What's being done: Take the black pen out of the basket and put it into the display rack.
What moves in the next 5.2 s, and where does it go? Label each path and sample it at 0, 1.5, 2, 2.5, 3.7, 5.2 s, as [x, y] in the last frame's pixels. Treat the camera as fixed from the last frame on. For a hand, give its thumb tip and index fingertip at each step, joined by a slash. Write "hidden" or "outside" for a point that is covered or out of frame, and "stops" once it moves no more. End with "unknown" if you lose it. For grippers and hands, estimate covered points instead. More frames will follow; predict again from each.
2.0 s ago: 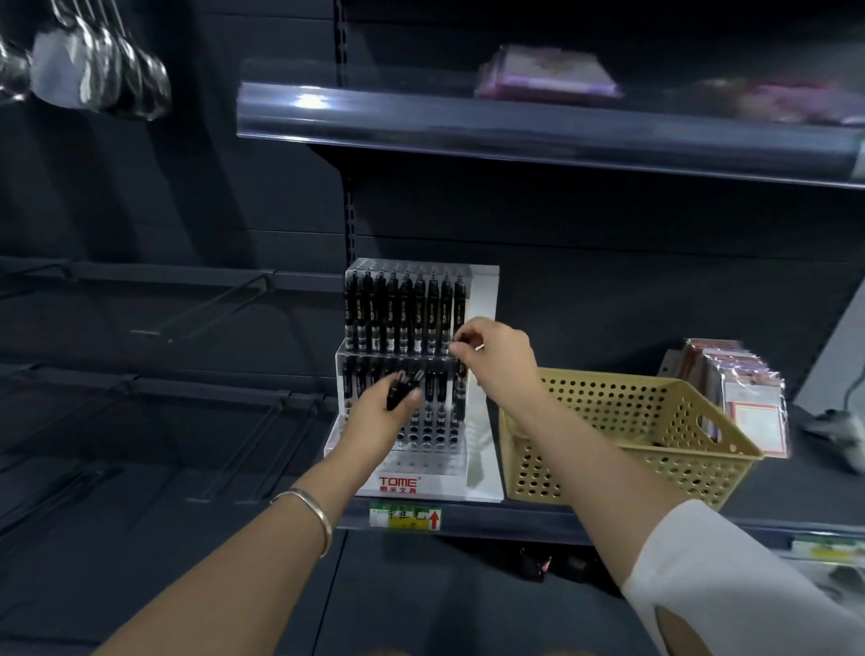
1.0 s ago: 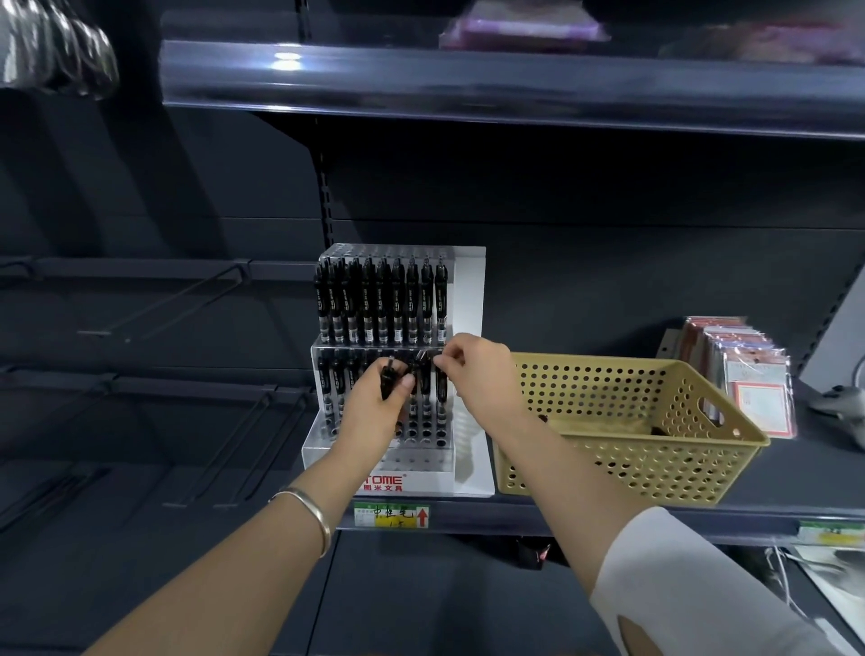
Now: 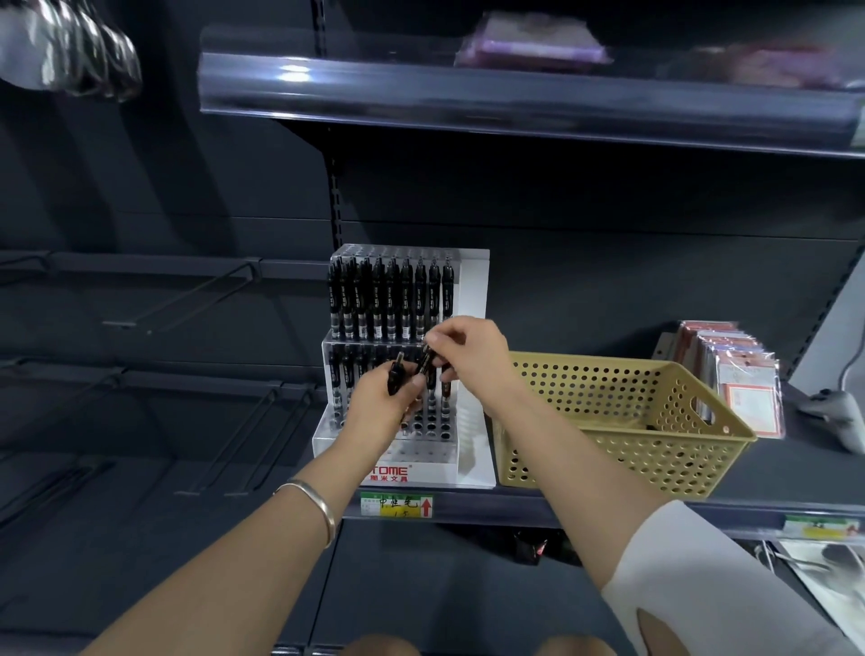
bunch of black pens: [399, 377] [377, 375] hidden hidden hidden hidden
black pen: hidden hidden [373, 416] [382, 404] [419, 377] hidden
left hand: [419, 372]/[426, 379] [386, 374]/[387, 369] [385, 374]/[391, 369] [394, 386]/[395, 380] [420, 390]/[415, 386] [529, 417]/[526, 407]
right hand: [430, 332]/[425, 337] [429, 352]/[433, 348] [387, 351]/[382, 346] [392, 350]/[390, 350] [402, 349]/[418, 356] [571, 384]/[563, 383]

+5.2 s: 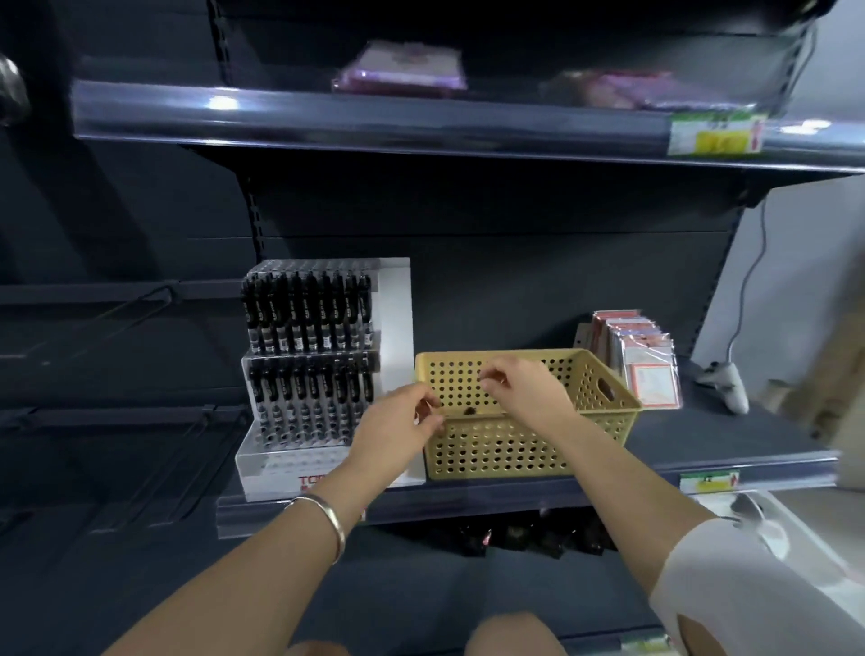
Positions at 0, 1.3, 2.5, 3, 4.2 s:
bunch of black pens: hidden [504, 441] [508, 441] [513, 435] [517, 364]
left hand: [442, 410]/[441, 401] [490, 415]/[493, 388] [513, 456]/[502, 443] [503, 446]/[505, 434] [520, 376]/[515, 353]
right hand: [483, 376]/[478, 376] [553, 423]/[545, 415] [542, 436]/[535, 431] [540, 427]/[534, 425] [528, 373]/[532, 376]

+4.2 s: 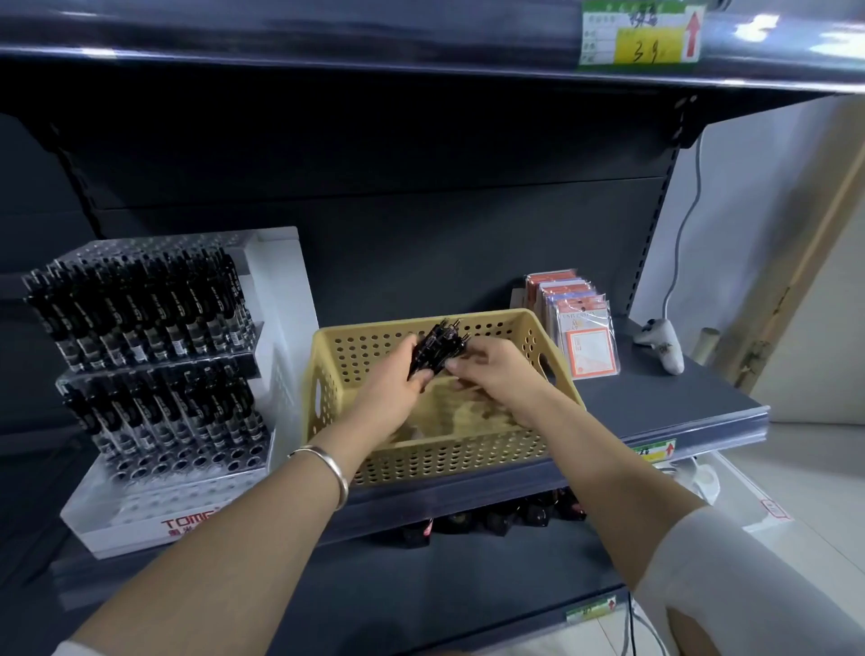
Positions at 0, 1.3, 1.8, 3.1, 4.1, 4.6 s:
bunch of black pens: [431, 350] [168, 362] [106, 385] [90, 428] [39, 441] [43, 444]
black pen: hidden hidden [174, 395] [194, 407] hidden hidden
black pen: hidden hidden hidden hidden [124, 396] [156, 414]
left hand: [434, 365]/[429, 338] [170, 382]/[160, 336] [102, 406]/[91, 367] [114, 425]/[107, 414] [65, 434]/[65, 423] [59, 439]/[57, 428]
right hand: [443, 361]/[447, 365] [189, 342]/[187, 342] [158, 352]/[173, 333] [161, 373]/[174, 370] [115, 333]/[123, 308] [134, 376]/[145, 350]

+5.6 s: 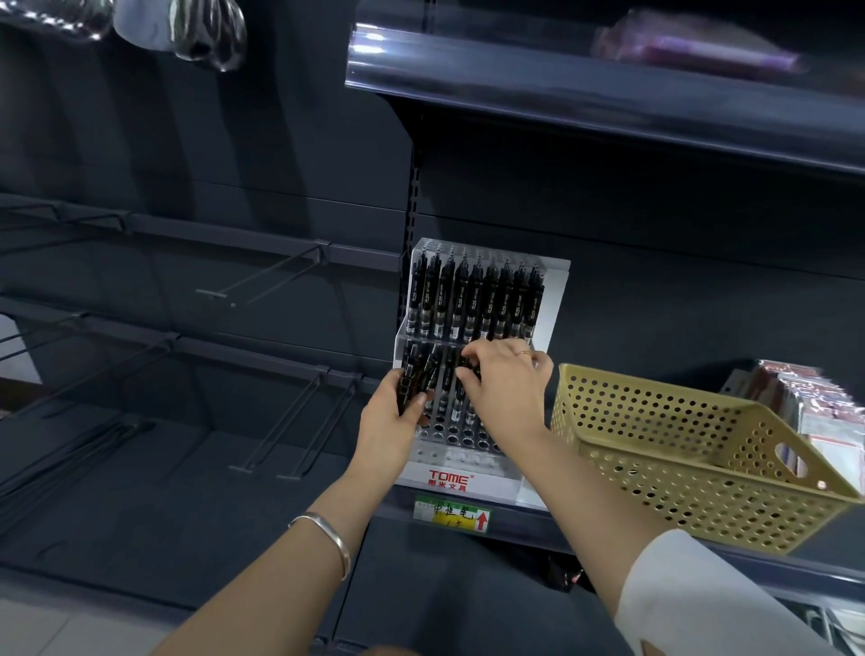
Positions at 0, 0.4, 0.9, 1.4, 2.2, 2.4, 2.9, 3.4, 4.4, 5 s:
bunch of black pens: [414, 379] [426, 385] [407, 376] [407, 373] [403, 381] [405, 381] [398, 388] hidden hidden hidden
black pen: hidden [445, 371] [465, 364] [454, 377] [447, 387] hidden hidden hidden hidden hidden
black pen: hidden hidden hidden hidden hidden [421, 363] [427, 367] [436, 379] [423, 376] hidden
black pen: hidden hidden hidden hidden hidden hidden hidden [376, 384] [383, 388] [397, 375]
left hand: [419, 390]/[415, 365] [441, 388]/[445, 374] [414, 379]/[426, 380] [415, 373]/[413, 373] [409, 388]/[412, 392] [412, 384]/[414, 385] [411, 385]/[417, 385] [392, 376]/[397, 376] [391, 391]/[391, 381] [390, 387]/[388, 382]
right hand: [460, 358]/[465, 342] [437, 355]/[436, 336] [486, 314]/[479, 317] [451, 334]/[454, 334] [439, 351]/[449, 341] [430, 331]/[429, 331] [432, 337]/[428, 335] [439, 330]/[445, 330] [422, 349]/[424, 334] [391, 355]/[390, 340]

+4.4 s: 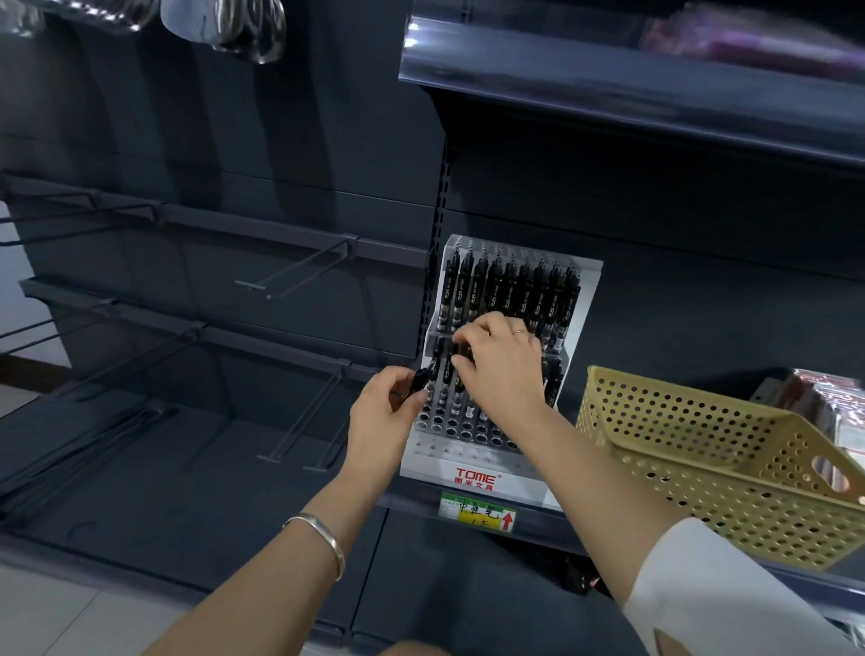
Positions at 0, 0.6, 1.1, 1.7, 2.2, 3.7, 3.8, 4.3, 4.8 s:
black pen: [415, 384] [430, 372] [452, 364] [448, 377] [451, 373] hidden hidden hidden hidden
bunch of black pens: hidden hidden hidden hidden hidden [748, 493] [748, 493] [721, 513] [705, 508]
left hand: [423, 388]/[424, 378] [422, 383]/[420, 378] [412, 392]/[416, 386] [430, 414]/[429, 395] [431, 421]/[432, 411] [744, 471]/[731, 459] [739, 464]/[726, 460] [711, 520]/[708, 477] [697, 519]/[693, 473]
right hand: [454, 347]/[455, 331] [426, 352]/[424, 336] [452, 329]/[448, 305] [445, 354]/[439, 333] [447, 353]/[450, 336] [766, 495]/[755, 499] [767, 499]/[767, 513] [772, 494]/[767, 504] [743, 492]/[723, 483]

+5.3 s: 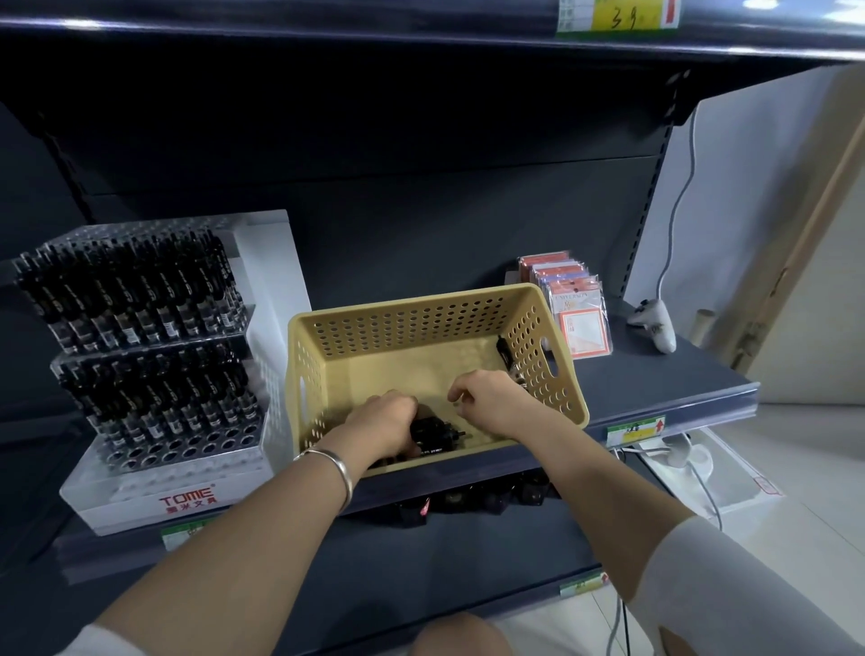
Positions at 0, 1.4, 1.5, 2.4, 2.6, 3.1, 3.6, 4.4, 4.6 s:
bunch of black pens: [428, 434] [412, 325] [408, 320] [217, 330] [138, 348] outside outside outside outside
black pen: hidden hidden hidden [270, 335] [233, 367] [76, 393] [34, 415] [63, 415] [65, 415]
left hand: [417, 450]/[411, 420] [410, 333]/[405, 324] [408, 329]/[403, 319] [256, 334]/[258, 325] [167, 349]/[171, 335] [21, 411]/[5, 405] outside [2, 430]/[6, 420] [12, 433]/[14, 423]
right hand: [457, 403]/[448, 395] [460, 352]/[450, 361] [459, 353]/[448, 358] [280, 301]/[273, 304] [234, 310]/[246, 311] [70, 347]/[81, 345] outside/[28, 378] [31, 374]/[59, 371] [33, 375]/[57, 375]

